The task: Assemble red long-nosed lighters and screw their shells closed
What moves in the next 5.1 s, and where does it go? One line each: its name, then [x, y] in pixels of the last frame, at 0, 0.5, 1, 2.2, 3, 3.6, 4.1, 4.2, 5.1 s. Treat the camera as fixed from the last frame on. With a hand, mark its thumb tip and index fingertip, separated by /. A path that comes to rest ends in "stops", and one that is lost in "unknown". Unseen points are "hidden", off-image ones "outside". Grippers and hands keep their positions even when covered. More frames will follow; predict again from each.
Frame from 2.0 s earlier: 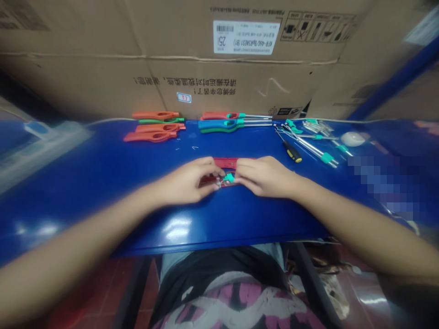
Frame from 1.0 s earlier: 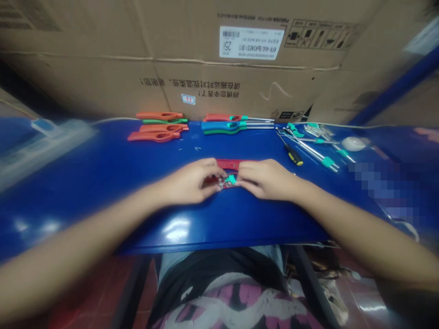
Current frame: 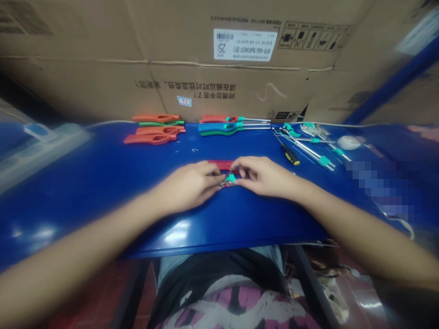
red long-nosed lighter body: [226, 183] [227, 184] [226, 183] [226, 181] [224, 182] [224, 183] [224, 182] [224, 179] [229, 166]
red lighter shell cover: [224, 164] [224, 164] [226, 164] [225, 174] [222, 178] [221, 179] [222, 178] [223, 176] [227, 165]
left hand: [221, 186]/[227, 182] [221, 188]/[228, 182] [217, 188]/[224, 181] [217, 183]/[219, 173] [213, 185]/[213, 178] [213, 187]/[213, 179] [209, 186]/[212, 181] [211, 182]/[213, 179] [218, 175]/[221, 167]
right hand: [237, 183]/[232, 176] [236, 180]/[229, 179] [251, 168]/[245, 168] [239, 181]/[234, 166] [236, 183]/[231, 171] [235, 183]/[230, 172] [239, 184]/[231, 172] [239, 181]/[234, 174] [246, 168]/[243, 166]

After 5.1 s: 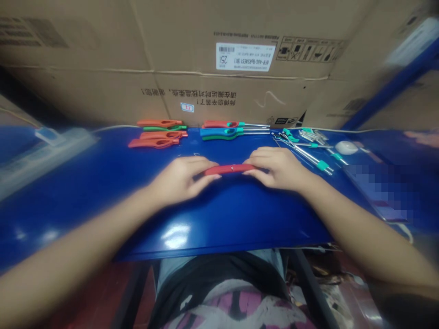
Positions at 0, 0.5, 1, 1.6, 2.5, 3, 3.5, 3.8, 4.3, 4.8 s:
red long-nosed lighter body: [230, 170] [229, 164] [228, 175] [229, 168] [220, 165] [219, 171] [219, 178] [220, 180] [225, 177] [225, 176]
red lighter shell cover: [228, 168] [227, 162] [227, 174] [228, 168] [220, 164] [219, 169] [218, 177] [220, 178] [225, 176] [224, 175]
left hand: [219, 178]/[222, 170] [216, 172]/[219, 158] [222, 184]/[218, 177] [216, 178]/[210, 175] [211, 173]/[211, 167] [220, 179]/[216, 179] [220, 187]/[215, 188] [217, 186]/[217, 181] [216, 184]/[219, 173] [211, 182]/[216, 175]
right hand: [246, 172]/[243, 170] [249, 163]/[250, 165] [241, 177]/[237, 174] [247, 172]/[250, 171] [253, 164]/[252, 162] [244, 173]/[242, 168] [245, 178]/[249, 180] [243, 178]/[245, 179] [250, 176]/[262, 174] [279, 150]/[287, 145]

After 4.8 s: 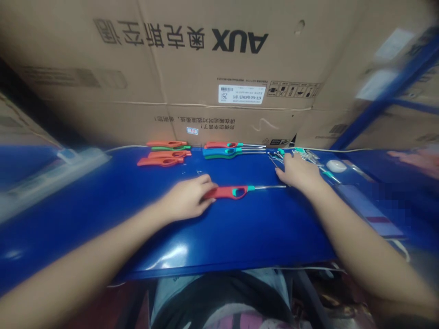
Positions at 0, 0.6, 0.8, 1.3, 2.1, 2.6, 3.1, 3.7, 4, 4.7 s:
red long-nosed lighter body: [226, 193] [239, 208] [237, 206] [236, 203] [240, 199] stops
red lighter shell cover: [225, 192] [238, 207] [236, 205] [235, 202] [239, 198] stops
black and yellow screwdriver: hidden [258, 172] [234, 185] [230, 182] [246, 169] [250, 164] [254, 167] [253, 171] [252, 172] [257, 170]
tiny silver screw: [200, 172] [200, 172] [200, 172] [200, 172] [208, 165] [212, 160] [214, 165] [210, 172] [215, 177] [216, 174]
left hand: [213, 198]/[218, 192] [226, 215]/[230, 205] [228, 213]/[230, 202] [232, 211]/[233, 200] [229, 207]/[233, 194] [228, 205]/[219, 179] [225, 190]/[223, 179] [216, 178]/[219, 178] [214, 178]/[218, 176] [215, 174]/[217, 176]
right hand: [275, 168]/[282, 163] [249, 174]/[250, 175] [230, 189]/[230, 186] [226, 183]/[226, 184] [242, 164]/[242, 172] [250, 158]/[254, 170] [254, 162]/[255, 169] [255, 167]/[253, 172] [255, 167]/[252, 172] [261, 165]/[257, 170]

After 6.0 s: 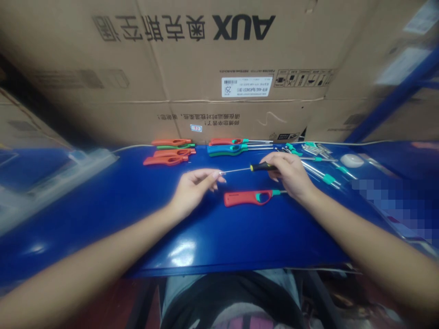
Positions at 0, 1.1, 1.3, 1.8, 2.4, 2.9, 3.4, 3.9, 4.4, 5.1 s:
red long-nosed lighter body: [247, 196] [247, 197] [247, 198] [251, 203] [253, 207] [251, 203] [258, 197] [260, 194] stops
red lighter shell cover: [246, 196] [246, 196] [246, 197] [250, 202] [252, 206] [250, 202] [258, 196] [259, 193] stops
black and yellow screwdriver: [263, 167] [272, 170] [269, 167] [276, 163] [270, 175] [251, 169] [257, 170] [264, 168] [262, 164] [265, 167]
tiny silver screw: [222, 173] [239, 194] [241, 195] [243, 203] hidden hidden hidden hidden hidden hidden
left hand: [221, 173]/[223, 176] [236, 204]/[234, 204] [240, 210]/[236, 206] [238, 216]/[244, 201] [244, 224]/[248, 205] [246, 217]/[247, 205] [252, 207]/[254, 198] [252, 207]/[256, 195] stops
right hand: [266, 159]/[263, 164] [258, 176]/[256, 159] [257, 175]/[259, 151] [262, 172]/[276, 146] [251, 191]/[267, 163] [245, 186]/[241, 159] [247, 181]/[243, 159] [266, 161]/[252, 148] [267, 159]/[251, 148] [269, 163]/[250, 149]

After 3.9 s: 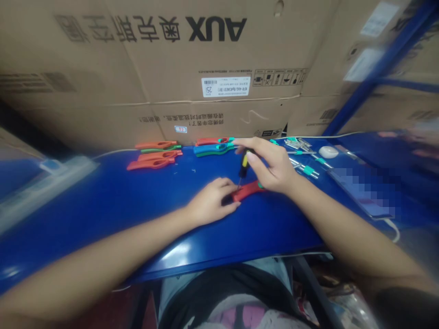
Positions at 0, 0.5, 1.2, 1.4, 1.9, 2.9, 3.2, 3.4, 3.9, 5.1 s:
right hand: [246, 158]/[233, 147] [246, 156]/[231, 147] [248, 160]/[229, 148] [242, 165]/[232, 154] [247, 158]/[228, 147] [246, 158]/[231, 148] [244, 164]/[229, 152] [240, 166]/[231, 153] [244, 161]/[230, 149] [245, 160]/[229, 146]

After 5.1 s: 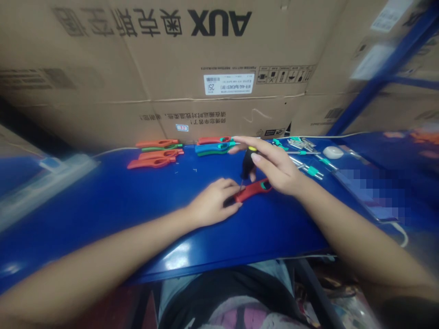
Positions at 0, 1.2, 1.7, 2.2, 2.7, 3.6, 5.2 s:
red long-nosed lighter body: [250, 190] [249, 190] [248, 190] [227, 164] [235, 162] [225, 157] [221, 157]
red lighter shell cover: [249, 189] [248, 189] [247, 190] [227, 163] [235, 161] [225, 156] [220, 156]
black and yellow screwdriver: [248, 163] [246, 166] [246, 168] [262, 160] [275, 156] [266, 154] [273, 166]
left hand: [241, 204]/[247, 192] [242, 204]/[244, 195] [241, 202]/[241, 194] [216, 166]/[216, 166] [231, 163]/[231, 161] [225, 162]/[221, 157] [156, 172]/[158, 166]
right hand: [249, 160]/[232, 145] [249, 165]/[233, 159] [249, 164]/[238, 160] [258, 157]/[248, 149] [268, 151]/[255, 144] [254, 152]/[253, 148] [280, 171]/[272, 166]

